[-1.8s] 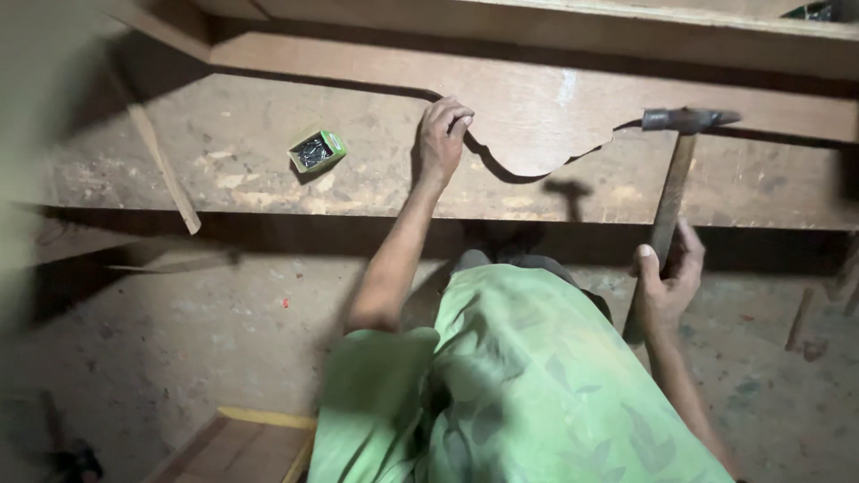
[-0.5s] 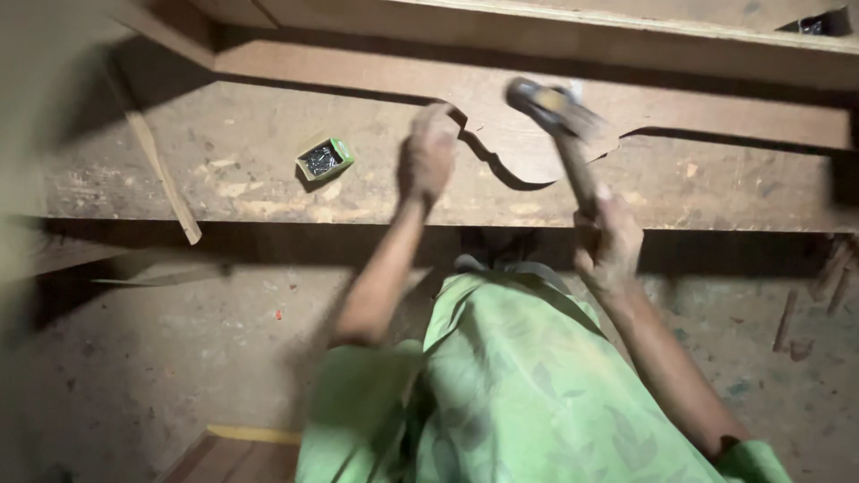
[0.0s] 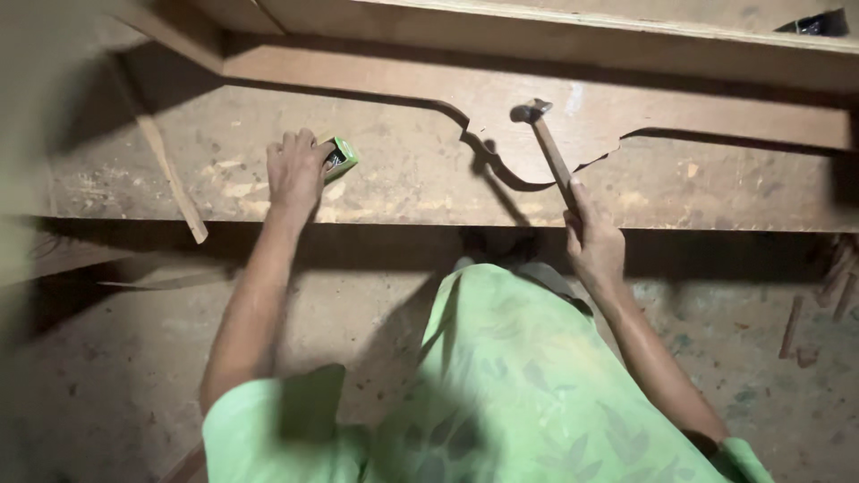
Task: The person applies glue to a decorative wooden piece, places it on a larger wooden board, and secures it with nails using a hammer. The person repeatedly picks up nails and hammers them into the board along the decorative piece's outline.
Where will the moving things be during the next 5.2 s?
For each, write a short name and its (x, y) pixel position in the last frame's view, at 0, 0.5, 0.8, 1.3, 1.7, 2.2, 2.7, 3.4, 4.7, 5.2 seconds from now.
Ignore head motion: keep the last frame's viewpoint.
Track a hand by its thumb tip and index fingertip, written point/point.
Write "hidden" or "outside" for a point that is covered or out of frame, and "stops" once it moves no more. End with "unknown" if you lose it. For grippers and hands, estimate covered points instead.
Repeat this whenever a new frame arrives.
wooden-handled hammer: (550, 150) (595, 191) (595, 190) (610, 208) (611, 215) (625, 208) (597, 197) (654, 238) (601, 228) (605, 226)
small nail: hidden hidden hidden hidden hidden (567, 162) (564, 164) (535, 150) stops
left hand: (323, 161)/(330, 146) (333, 158)/(335, 155) (398, 176)/(401, 176) (421, 172)/(418, 169) (462, 175)/(467, 171) (544, 167)/(545, 165) (539, 169)/(542, 166) (481, 161)/(493, 139) (369, 121)/(370, 114) (548, 133)/(558, 128)
right hand: (569, 216)/(578, 180) (601, 250)/(616, 222) (600, 247)/(616, 219) (605, 263)/(625, 236) (604, 267)/(627, 242) (612, 269)/(636, 243) (602, 260)/(621, 230) (631, 268)/(654, 243) (591, 277)/(610, 257) (592, 277)/(615, 257)

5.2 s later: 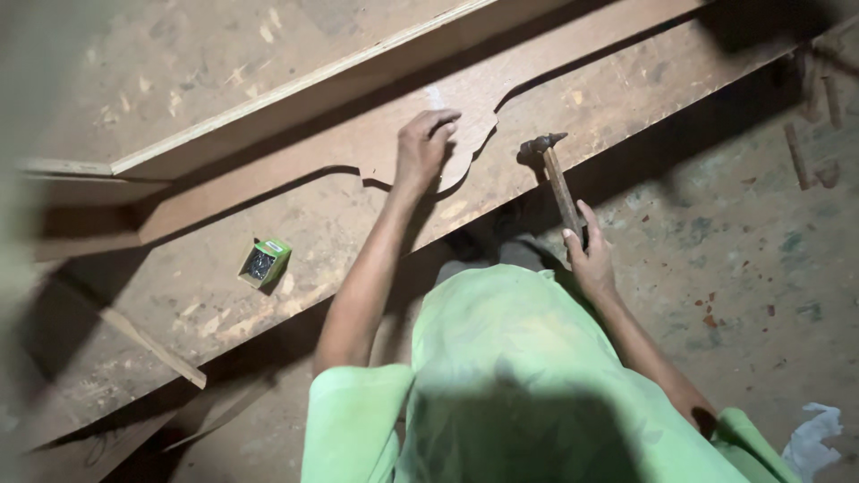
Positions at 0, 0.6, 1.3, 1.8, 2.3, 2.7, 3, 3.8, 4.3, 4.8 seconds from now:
wooden-handled hammer: (556, 178) (551, 164) (512, 155) (506, 159) (541, 143) (533, 156) (532, 152) (535, 153) (540, 149) (513, 133)
small nail: (456, 121) (477, 128) (476, 127) hidden hidden hidden hidden (474, 110) (474, 110) hidden
small nail: hidden hidden hidden hidden hidden hidden hidden (370, 171) (410, 131) (414, 132)
left hand: (449, 129)/(455, 118) (473, 130)/(473, 128) (473, 135)/(472, 131) (279, 204)/(273, 188) (236, 257)/(232, 241) (236, 250)/(228, 245) (261, 225)/(255, 219) (374, 169)/(380, 160) (417, 132)/(417, 129) (420, 132)/(419, 129)
right hand: (566, 234)/(581, 203) (563, 226)/(578, 192) (544, 210)/(546, 177) (538, 207)/(541, 175) (550, 204)/(562, 171) (546, 213)/(556, 182) (546, 212)/(556, 181) (549, 208)/(561, 178) (552, 207)/(564, 176) (537, 197)/(548, 162)

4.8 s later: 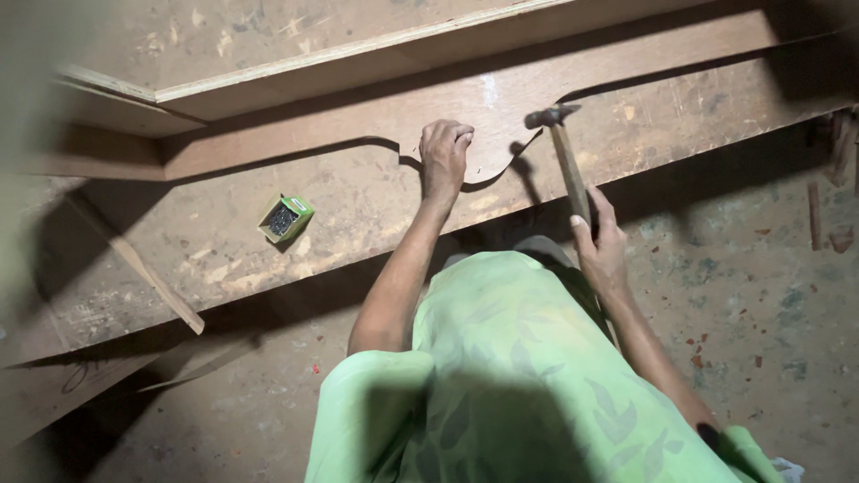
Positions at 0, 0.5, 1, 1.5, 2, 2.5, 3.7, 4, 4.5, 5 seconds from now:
wooden-handled hammer: (564, 153) (518, 147) (545, 131) (552, 135) (553, 120) (585, 90) (542, 146) (614, 100) (663, 115) (532, 135)
small nail: (472, 134) (479, 130) (433, 133) stops
left hand: (470, 136)/(469, 133) (471, 136)/(474, 129) (417, 149)/(401, 137) (401, 135)/(370, 149) (398, 142)/(368, 153) (392, 143)/(363, 155) (402, 115)/(371, 130) stops
right hand: (575, 219)/(592, 187) (553, 208)/(554, 171) (572, 198)/(579, 164) (590, 191)/(592, 154) (603, 175)/(602, 137) (639, 157)/(645, 114) (579, 176)/(587, 165) (601, 162)/(609, 148) (584, 162)/(594, 154) (581, 164)/(594, 154)

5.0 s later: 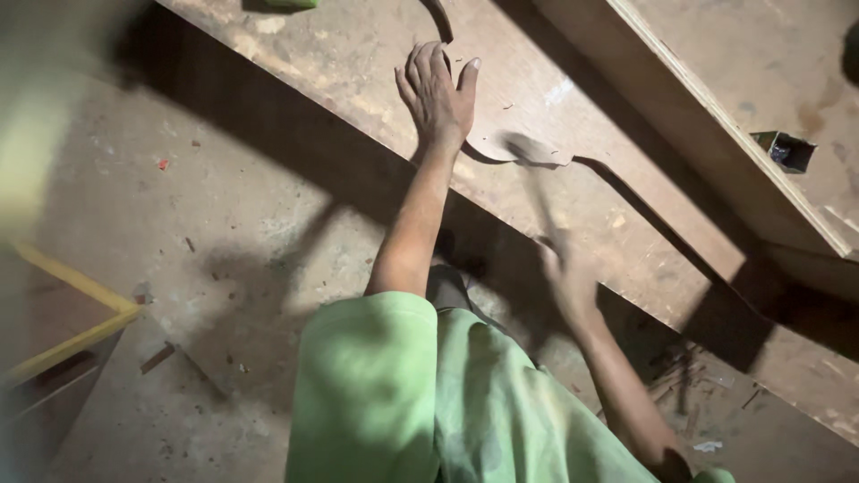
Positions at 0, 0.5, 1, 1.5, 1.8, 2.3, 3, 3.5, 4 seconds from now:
wooden-handled hammer: (540, 195) (525, 185) (526, 186) (534, 162) (537, 177) (533, 170) (569, 170) (654, 233) (739, 344)
left hand: (475, 66)/(439, 45) (477, 66)/(438, 46) (476, 63)/(438, 43) (473, 60)/(438, 38) (470, 62)/(435, 43) (465, 71)/(436, 48) (470, 75)/(445, 49) (471, 80)/(441, 56) (470, 86)/(442, 61)
right hand: (551, 247)/(561, 249) (545, 242)/(559, 242) (546, 245)/(563, 242) (553, 246)/(566, 245) (556, 237)/(569, 238) (551, 239)/(566, 229) (573, 254)/(588, 254) (611, 288)/(611, 293) (611, 287)/(613, 284)

